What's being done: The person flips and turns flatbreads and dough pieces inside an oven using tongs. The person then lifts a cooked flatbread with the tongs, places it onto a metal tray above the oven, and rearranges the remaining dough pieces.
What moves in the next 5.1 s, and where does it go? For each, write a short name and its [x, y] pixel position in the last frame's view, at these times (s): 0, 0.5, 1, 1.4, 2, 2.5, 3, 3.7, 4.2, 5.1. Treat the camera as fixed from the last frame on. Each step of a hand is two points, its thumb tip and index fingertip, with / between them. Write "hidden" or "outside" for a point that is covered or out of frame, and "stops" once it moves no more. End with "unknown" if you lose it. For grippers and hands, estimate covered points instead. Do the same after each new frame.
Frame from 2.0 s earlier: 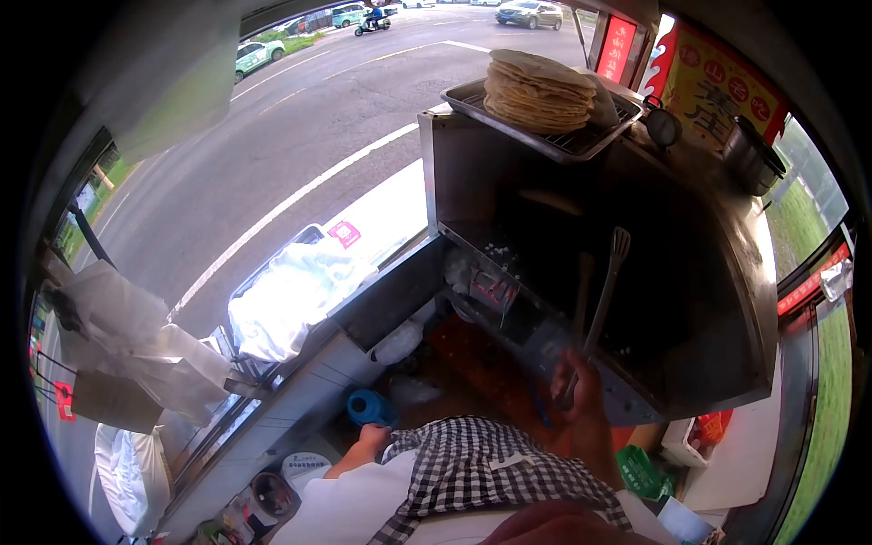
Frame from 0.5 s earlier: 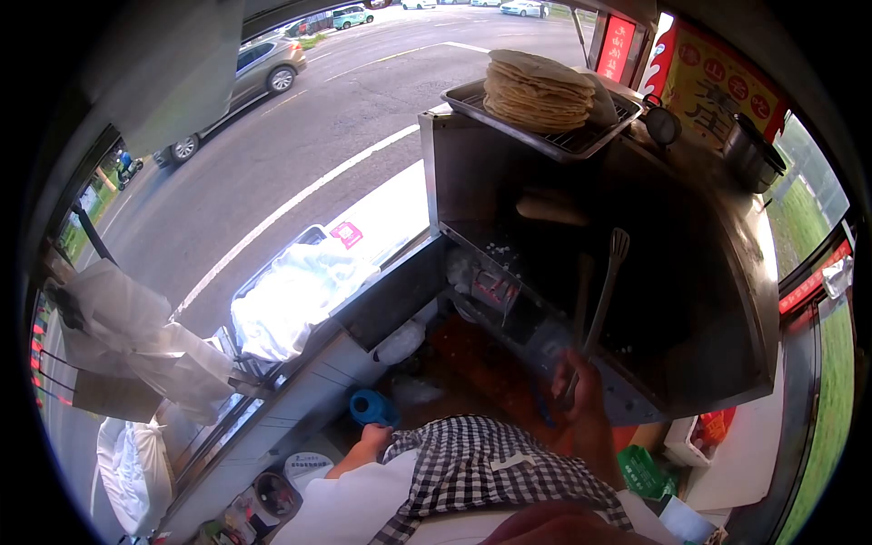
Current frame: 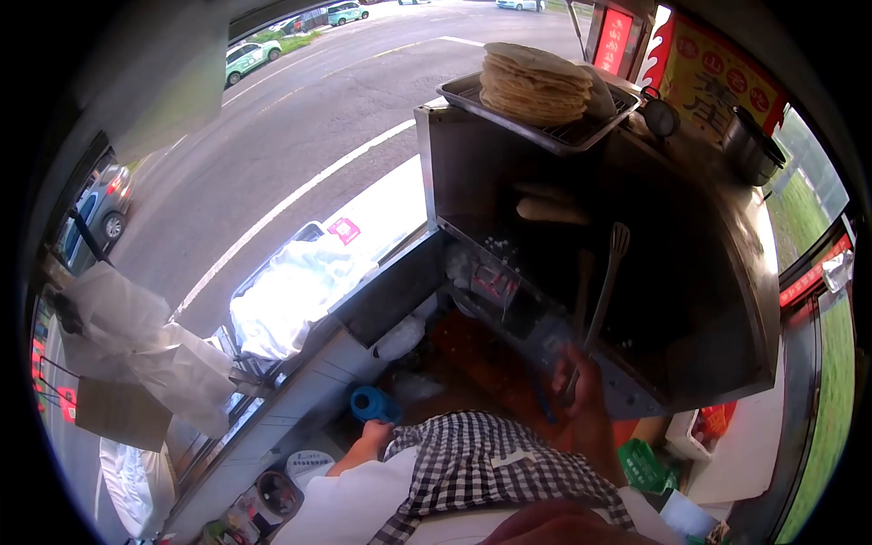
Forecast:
metal tongs: [595, 313] [601, 307] [601, 308] [594, 308] [603, 303] [606, 274] [641, 311] [611, 350] [597, 331] [611, 334]
oblong dough piece: [550, 211] [550, 211] [550, 211] [550, 211] [550, 211] [583, 238] [627, 256] [647, 278] stops
left hand: [393, 426]/[390, 427] [396, 427]/[392, 427] [398, 423]/[394, 425] [400, 425]/[396, 427] [399, 428]/[396, 430] [400, 435]/[399, 437] [404, 424]/[401, 427] [413, 409]/[410, 411] [403, 416]/[400, 419] [396, 408]/[395, 411]
right hand: [573, 349]/[566, 351] [575, 351]/[570, 355] [577, 348]/[572, 353] [575, 345]/[571, 354] [602, 313]/[587, 325] [606, 282]/[601, 292] [639, 323]/[631, 328] [611, 372]/[598, 380] [599, 348]/[587, 358] [608, 361]/[594, 369]

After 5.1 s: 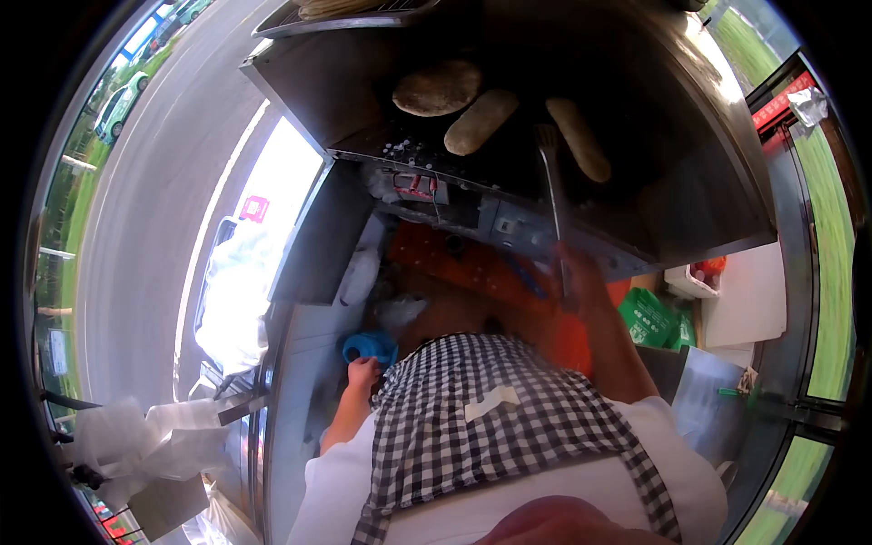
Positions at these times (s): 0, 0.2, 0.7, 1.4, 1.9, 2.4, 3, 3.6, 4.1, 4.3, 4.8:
metal tongs: [557, 207] [565, 210] [574, 199] [552, 165] [591, 225] [568, 216] [566, 189] [536, 211] [550, 218] [531, 236] [534, 210]
oblong dough piece: [579, 139] [579, 139] [587, 136] [607, 136] stops
oblong dough piece: [481, 123] [481, 123] [481, 123] [499, 134] [541, 153] [566, 162] [591, 153] [599, 136] stops
round flatbread: [436, 89] [436, 89] [436, 89] [436, 89] [436, 89] [436, 89] [436, 89] [476, 128] [497, 131] [498, 133] [509, 133]
left hand: [375, 356]/[377, 360] [378, 356]/[378, 359] [381, 359]/[380, 362] [383, 369]/[382, 371] [386, 368]/[385, 371] [386, 356]/[385, 359] [385, 378]/[386, 381] [386, 373]/[385, 376] [383, 370]/[383, 372] [383, 375]/[382, 378] [385, 365]/[384, 368]
right hand: [564, 242]/[551, 253] [570, 244]/[553, 255] [576, 229]/[560, 241] [563, 181]/[559, 196] [596, 246]/[585, 256] [579, 240]/[569, 251] [559, 196]/[548, 204] [546, 236]/[536, 249] [552, 243]/[540, 251] [536, 263]/[526, 270] [540, 225]/[527, 234]

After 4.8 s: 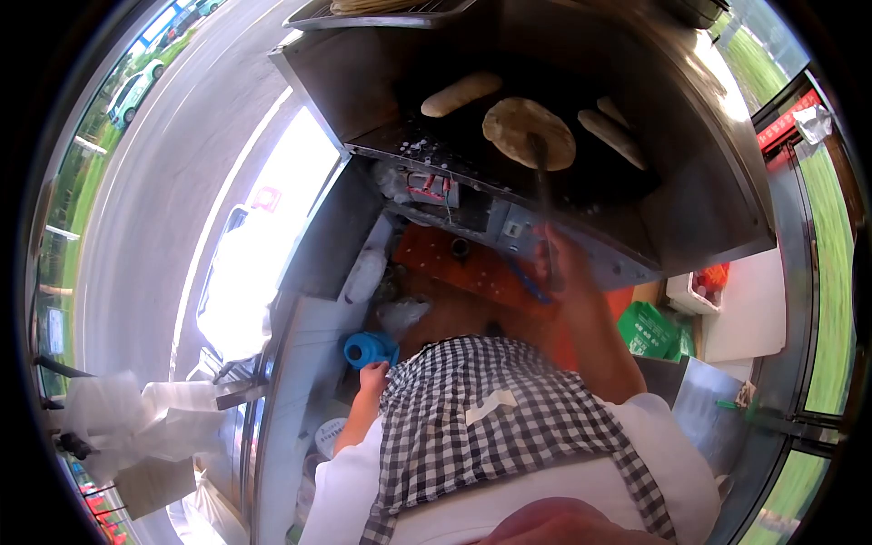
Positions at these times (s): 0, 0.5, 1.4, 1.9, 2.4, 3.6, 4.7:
metal tongs: [546, 211] [587, 210] [571, 224] [583, 248] [592, 230] [585, 224] [539, 203]
round flatbread: [529, 134] [557, 122] [545, 152] [586, 155] [611, 149] [636, 126] [636, 126]
oblong dough piece: [461, 94] [461, 94] [461, 94] [461, 94] [461, 94] [461, 94] [539, 120]
left hand: [388, 362]/[387, 364] [389, 374]/[389, 376] [395, 370]/[394, 373] [396, 367]/[394, 369] [403, 359]/[400, 362] [416, 359]/[414, 362] [409, 360]/[407, 363]
right hand: [551, 225]/[539, 234] [605, 232]/[583, 228] [581, 245]/[568, 254] [579, 270]/[570, 279] [589, 253]/[579, 258] [591, 260]/[579, 268] [552, 228]/[543, 242]

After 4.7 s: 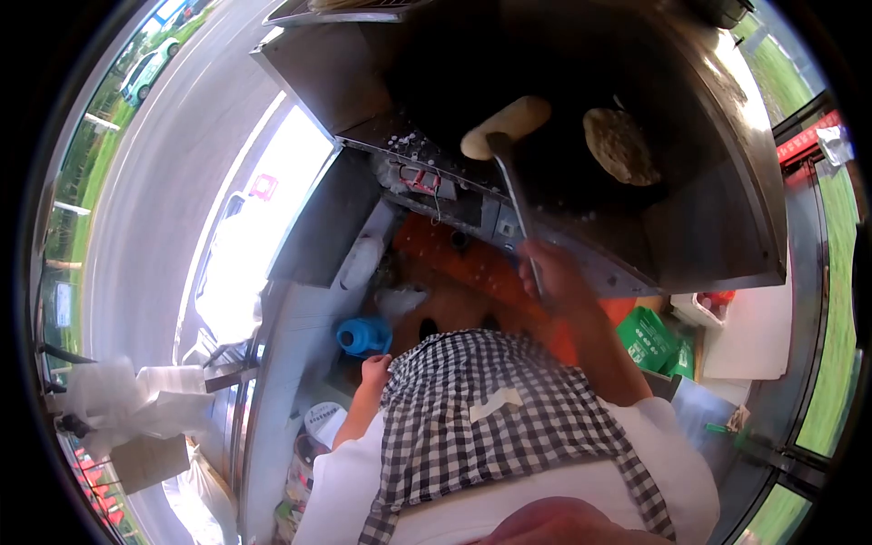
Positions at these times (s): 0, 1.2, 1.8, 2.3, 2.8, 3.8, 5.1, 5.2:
metal tongs: [519, 211] [514, 200] [589, 214] [596, 229] [603, 244] [525, 198] [476, 210] [476, 211]
oblong dough piece: [505, 127] [485, 125] [597, 143] [612, 147] [624, 148] [601, 129] stops
left hand: [390, 355]/[389, 357] [375, 333]/[374, 335] [381, 333]/[378, 335] [381, 328]/[379, 330] [380, 338]/[378, 341] [391, 352]/[389, 353] [378, 357]/[378, 359] [377, 358]/[378, 359]
right hand: [531, 240]/[522, 253] [524, 232]/[514, 244] [586, 232]/[572, 239] [581, 256]/[569, 265] [589, 269]/[577, 272] [531, 236]/[525, 247] [491, 246]/[491, 262] [489, 247]/[488, 261]

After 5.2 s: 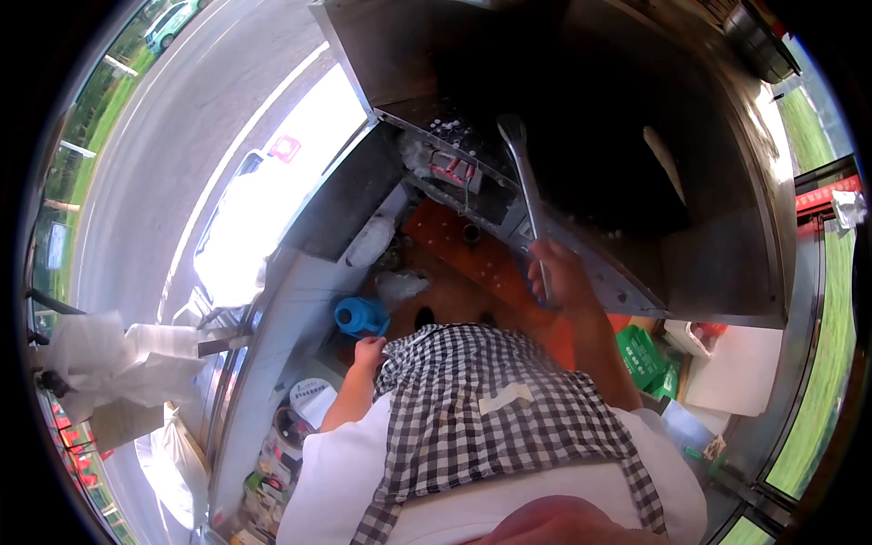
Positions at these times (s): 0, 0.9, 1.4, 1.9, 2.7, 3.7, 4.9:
metal tongs: [531, 204] [543, 204] [542, 225] [554, 224] [468, 239] [459, 257] [423, 246]
left hand: [385, 338]/[384, 340] [386, 338]/[385, 339] [387, 335]/[384, 335] [385, 325]/[386, 328] [402, 198]/[410, 206] [344, 258]/[347, 261] outside
right hand: [541, 241]/[533, 255] [548, 246]/[539, 259] [552, 273]/[544, 284] [563, 273]/[551, 276] [508, 303]/[500, 297] [495, 304]/[488, 302] [464, 323]/[459, 322]

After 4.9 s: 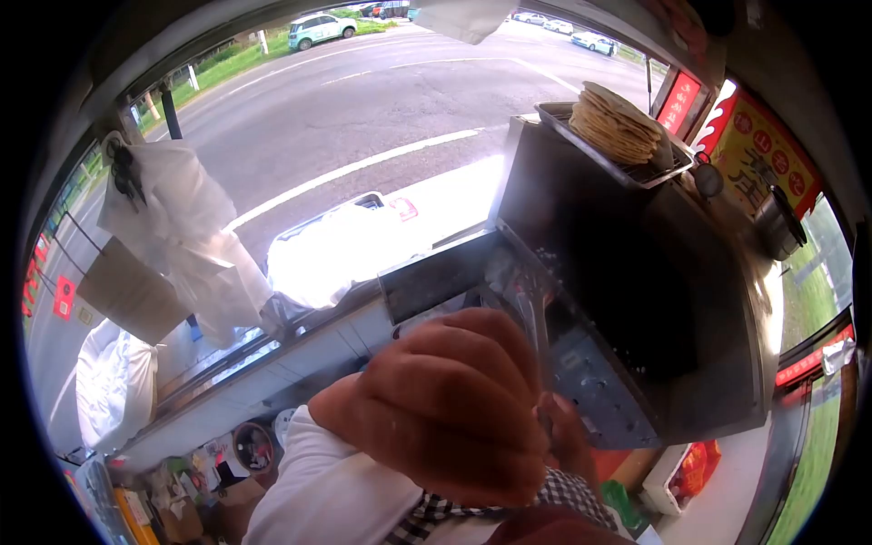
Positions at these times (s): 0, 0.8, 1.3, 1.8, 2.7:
metal tongs: [537, 327] [560, 355] [567, 347] [557, 330] [559, 328]
left hand: [528, 474]/[518, 457] [462, 313]/[461, 308] [365, 446]/[364, 449] [386, 407]/[384, 409] [382, 417]/[380, 419]
right hand: [549, 393]/[535, 398] [566, 393]/[551, 395] [572, 380]/[556, 385] [561, 370]/[547, 375] [563, 368]/[549, 374]

